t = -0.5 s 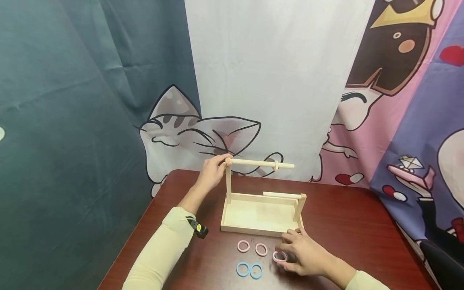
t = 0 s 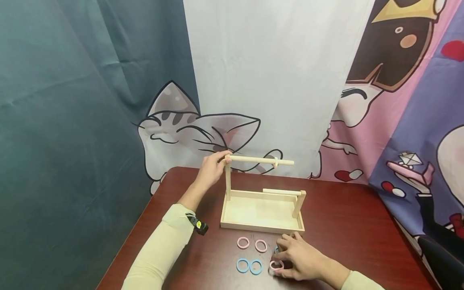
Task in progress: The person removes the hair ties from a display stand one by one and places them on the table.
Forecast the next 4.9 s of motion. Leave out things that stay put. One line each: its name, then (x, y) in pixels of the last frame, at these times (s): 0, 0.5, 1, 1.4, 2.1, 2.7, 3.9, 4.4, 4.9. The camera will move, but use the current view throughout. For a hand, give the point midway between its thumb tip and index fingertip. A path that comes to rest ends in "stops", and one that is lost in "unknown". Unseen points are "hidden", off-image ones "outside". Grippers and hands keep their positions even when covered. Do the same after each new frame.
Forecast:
right hand: (273, 270) (271, 272) (271, 272) (269, 269) (279, 222) (289, 195) (292, 168) (278, 168) (273, 164)

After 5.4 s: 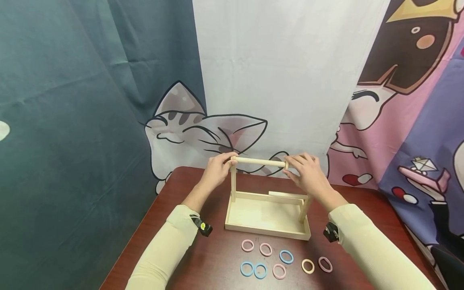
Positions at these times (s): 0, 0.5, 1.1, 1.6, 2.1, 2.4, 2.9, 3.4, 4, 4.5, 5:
cream hair tie: (286, 166) (295, 167) (304, 167) (308, 173) (310, 187) (308, 196) (304, 215) (299, 237) (297, 266) (298, 278) (300, 279)
right hand: (284, 166) (293, 166) (303, 168) (307, 174) (308, 188) (305, 197) (299, 217) (296, 240) (293, 269) (293, 281) (294, 283)

